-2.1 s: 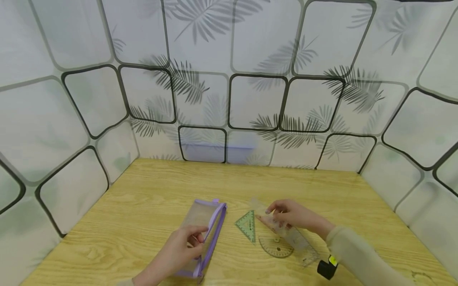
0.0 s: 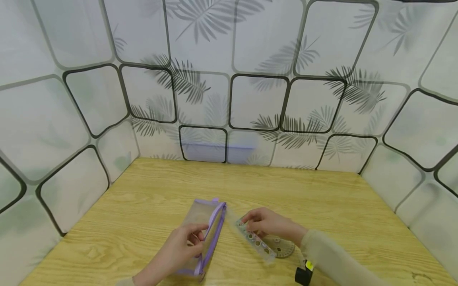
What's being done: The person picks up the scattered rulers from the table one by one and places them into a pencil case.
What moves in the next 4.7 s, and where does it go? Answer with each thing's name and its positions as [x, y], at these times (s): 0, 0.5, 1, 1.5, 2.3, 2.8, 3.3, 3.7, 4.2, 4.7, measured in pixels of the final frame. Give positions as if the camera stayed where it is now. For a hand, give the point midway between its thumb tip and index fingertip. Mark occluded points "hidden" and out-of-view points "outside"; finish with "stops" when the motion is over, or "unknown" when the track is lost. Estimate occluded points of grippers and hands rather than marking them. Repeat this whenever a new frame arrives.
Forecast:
clear straight ruler: [250, 234] [244, 236] [236, 237] [229, 239] [218, 241] [210, 242] [206, 241] [204, 240] hidden hidden
right hand: [243, 225] [236, 223] [229, 222] [223, 222] [216, 223] [207, 226] [206, 227] [205, 229] [208, 231] [212, 231]

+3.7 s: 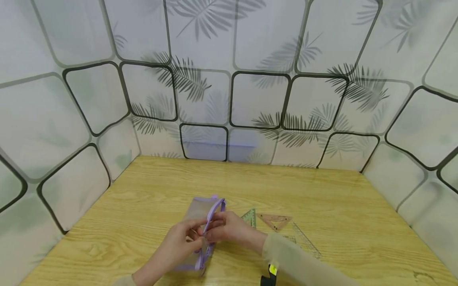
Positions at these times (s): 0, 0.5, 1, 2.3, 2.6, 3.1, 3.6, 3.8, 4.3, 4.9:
right hand: [206, 228] [209, 229] [213, 229] [225, 224] [229, 224] [239, 226] [249, 226] [252, 225] [260, 221] [267, 218]

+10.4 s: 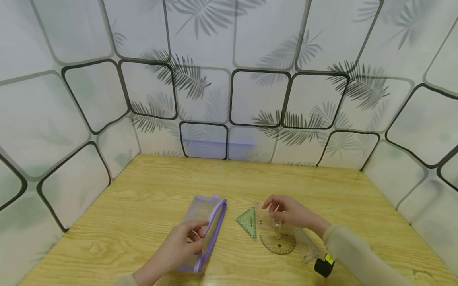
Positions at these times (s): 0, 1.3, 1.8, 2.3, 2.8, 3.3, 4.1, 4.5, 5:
orange-pink triangle ruler: [268, 218] [245, 221] [236, 223] [228, 223] [220, 223] [213, 225] [208, 226] [208, 226] hidden
right hand: [266, 211] [248, 217] [240, 219] [228, 218] [221, 216] [217, 215] [207, 219] [210, 219] [214, 218]

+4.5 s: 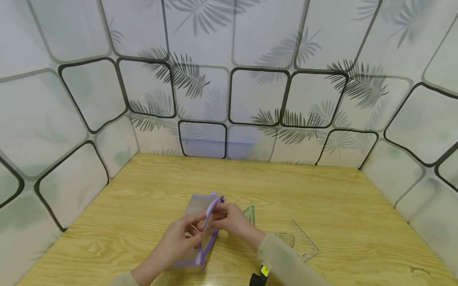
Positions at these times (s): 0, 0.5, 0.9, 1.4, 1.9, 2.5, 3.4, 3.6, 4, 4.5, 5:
right hand: [209, 218] [213, 217] [218, 216] [223, 214] [230, 214] [241, 216] [259, 218] [265, 218] [271, 220] [279, 224] [290, 227]

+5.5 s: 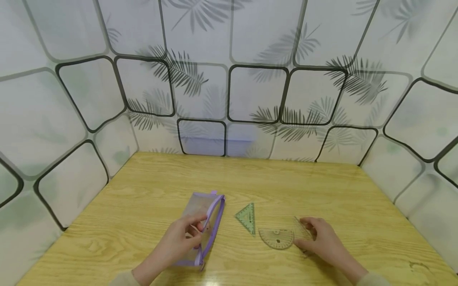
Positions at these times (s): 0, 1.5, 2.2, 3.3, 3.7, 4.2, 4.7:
clear triangle ruler: [305, 240] [305, 238] [306, 237] [308, 237] [307, 236] [302, 237] [297, 233]
right hand: [296, 230] [298, 231] [299, 227] [305, 227] [305, 226] [302, 224] [298, 221]

